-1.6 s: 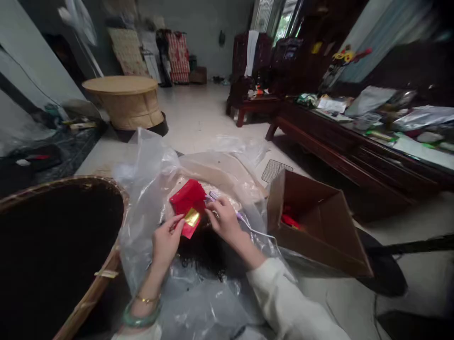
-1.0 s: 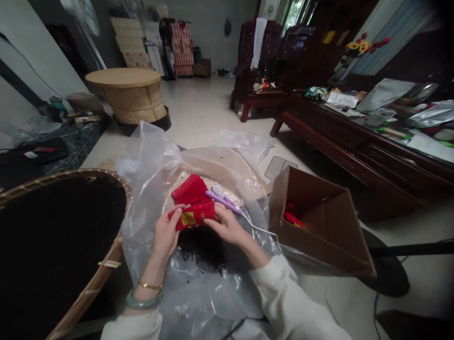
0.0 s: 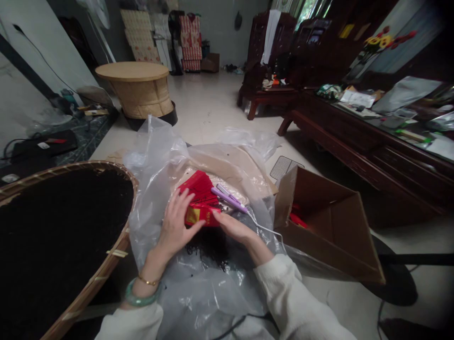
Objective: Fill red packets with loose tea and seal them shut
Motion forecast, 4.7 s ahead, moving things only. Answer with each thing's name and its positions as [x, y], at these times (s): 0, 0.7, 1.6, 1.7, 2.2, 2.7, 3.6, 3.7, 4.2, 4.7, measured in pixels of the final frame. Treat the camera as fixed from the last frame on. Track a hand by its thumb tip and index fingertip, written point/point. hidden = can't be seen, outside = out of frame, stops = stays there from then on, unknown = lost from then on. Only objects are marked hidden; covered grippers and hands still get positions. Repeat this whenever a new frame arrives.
red foil packet with gold label: [201, 217] [192, 215] [162, 202] [159, 202] [171, 206] [182, 211] [191, 208] [191, 211] [188, 210] [189, 214]
handful of dark tea leaves: hidden hidden hidden hidden hidden hidden [211, 188] [206, 189] [199, 201] [200, 206]
left hand: [201, 215]/[193, 193] [188, 220]/[189, 206] [167, 206]/[156, 194] [166, 207]/[155, 195] [178, 209]/[166, 199] [185, 217]/[173, 196] [193, 215]/[190, 201] [196, 217]/[193, 203] [191, 217]/[194, 213] [192, 213]/[194, 212]
right hand: [211, 210]/[197, 211] [212, 205]/[202, 212] [165, 223]/[163, 214] [162, 227]/[163, 217] [182, 220]/[184, 202] [192, 250]/[182, 225] [201, 197]/[204, 181] [197, 198]/[198, 181] [199, 209]/[189, 197] [199, 211]/[191, 208]

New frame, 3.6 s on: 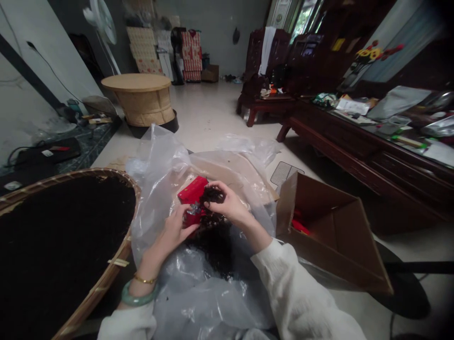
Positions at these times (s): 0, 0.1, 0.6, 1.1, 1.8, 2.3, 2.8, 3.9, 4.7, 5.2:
red foil packet with gold label: [193, 215] [193, 218] [190, 218] [191, 222] [191, 224] [190, 225] [187, 224] [192, 221] stops
handful of dark tea leaves: [214, 195] [209, 196] [202, 208] [203, 213] [198, 214] hidden hidden hidden hidden hidden
left hand: [195, 223]/[192, 209] [198, 224]/[195, 211] [194, 225]/[197, 221] [194, 220]/[196, 219] [189, 226]/[195, 221] [185, 224]/[191, 223] [178, 220]/[185, 219] [184, 223]/[190, 216] [181, 222]/[185, 220] [186, 224]/[193, 221]
right hand: [203, 205]/[206, 188] [199, 206]/[200, 189] [201, 216]/[191, 205] [201, 219]/[194, 216] [200, 218]/[190, 211] [194, 220]/[188, 218] [193, 220]/[189, 219] [213, 221]/[210, 215] [195, 219]/[187, 216] [193, 214]/[191, 214]

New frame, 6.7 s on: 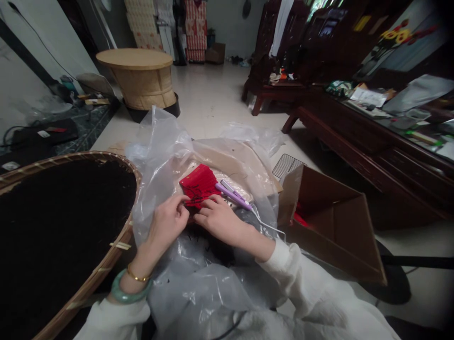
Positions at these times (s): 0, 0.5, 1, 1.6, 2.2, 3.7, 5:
red foil packet with gold label: [192, 209] [197, 216] [196, 216] [202, 217] [204, 226] [199, 216] [204, 225]
purple handheld heat sealer: [234, 195] [234, 195] [234, 195] [234, 195] [234, 195] [231, 194] [215, 205]
left hand: [181, 208]/[191, 201] [200, 230]/[202, 199] [201, 220]/[189, 202] [204, 231]/[203, 223] [210, 214]/[206, 208] [208, 217]/[202, 210] [215, 229]/[209, 221]
right hand: [195, 220]/[200, 222] [211, 220]/[203, 225] [197, 227]/[198, 203] [210, 203]/[214, 210] [202, 204]/[206, 207] [232, 193]/[230, 185] [209, 210]/[205, 208]

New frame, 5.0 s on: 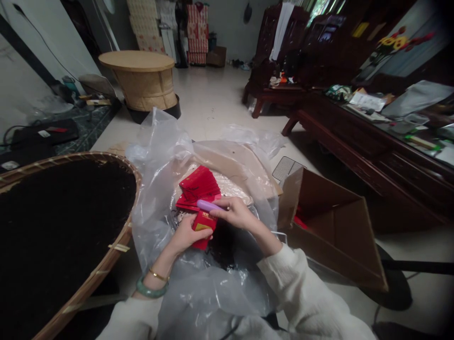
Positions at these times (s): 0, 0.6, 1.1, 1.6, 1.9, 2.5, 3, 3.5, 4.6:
red foil packet with gold label: [204, 228] [202, 234] [202, 235] [202, 235] [202, 235] [202, 235] [202, 231] [204, 227] [351, 203]
purple handheld heat sealer: [215, 208] [212, 209] [212, 209] [212, 210] [212, 210] [213, 210] [218, 200] [232, 192] [242, 196]
left hand: [215, 231]/[209, 223] [206, 208]/[205, 205] [206, 208]/[205, 205] [206, 208]/[204, 205] [206, 209]/[204, 206] [206, 209]/[205, 205] [209, 213]/[204, 202] [205, 206]/[201, 209] [187, 202]/[187, 195]
right hand: [209, 212]/[205, 210] [206, 215]/[202, 207] [205, 215]/[201, 209] [205, 215]/[201, 209] [206, 215]/[201, 210] [206, 215]/[201, 210] [212, 205]/[209, 198] [222, 193]/[223, 187] [303, 201]/[311, 204]

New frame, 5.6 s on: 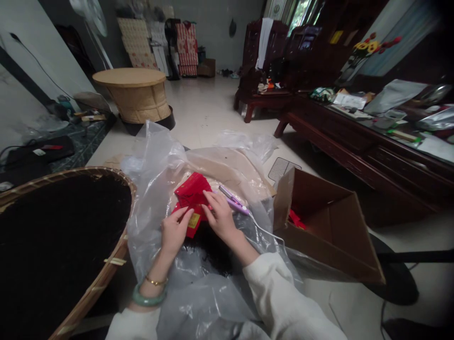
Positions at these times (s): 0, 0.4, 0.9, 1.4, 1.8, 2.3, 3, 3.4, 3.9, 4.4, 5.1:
red foil packet with gold label: [194, 220] [198, 225] [195, 227] [198, 225] [203, 224] [202, 231] [200, 227] [201, 226] [199, 221] [194, 218] [190, 216]
handful of dark tea leaves: hidden hidden hidden hidden hidden hidden hidden hidden [222, 224] [207, 215] [193, 211]
left hand: [191, 209]/[190, 207] [196, 216]/[195, 213] [195, 217]/[196, 214] [191, 217]/[192, 218] [201, 227]/[203, 210] [200, 234]/[201, 217] [198, 237]/[205, 233] [197, 233]/[199, 230] [195, 229]/[197, 225] [194, 227]/[199, 222] [193, 224]/[191, 220]
right hand: [204, 204]/[199, 190] [202, 204]/[204, 205] [200, 213]/[203, 213] [202, 224]/[196, 218] [208, 215]/[196, 219] [202, 224]/[188, 231] unknown

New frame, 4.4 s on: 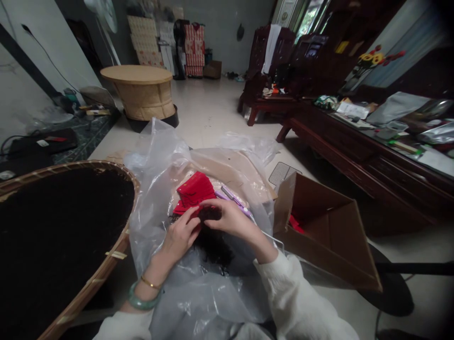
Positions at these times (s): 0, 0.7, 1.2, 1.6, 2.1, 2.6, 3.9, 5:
red foil packet with gold label: [196, 216] [193, 214] [193, 214] [194, 214] [189, 215] [186, 221] [189, 227] [192, 230]
handful of dark tea leaves: [210, 213] [196, 209] [196, 209] [196, 209] hidden hidden hidden hidden
left hand: [196, 225]/[201, 220] [195, 222]/[193, 218] [194, 223]/[193, 217] [195, 223]/[194, 217] [193, 223]/[193, 213] [193, 224]/[187, 204] [193, 227]/[189, 212] [199, 231]/[192, 218]
right hand: [207, 222]/[198, 207] [211, 229]/[205, 218] [207, 241]/[201, 230] [209, 217]/[205, 212] [195, 217]/[190, 214] [192, 217]/[189, 215] [200, 221]/[191, 221] [207, 242]/[201, 232]

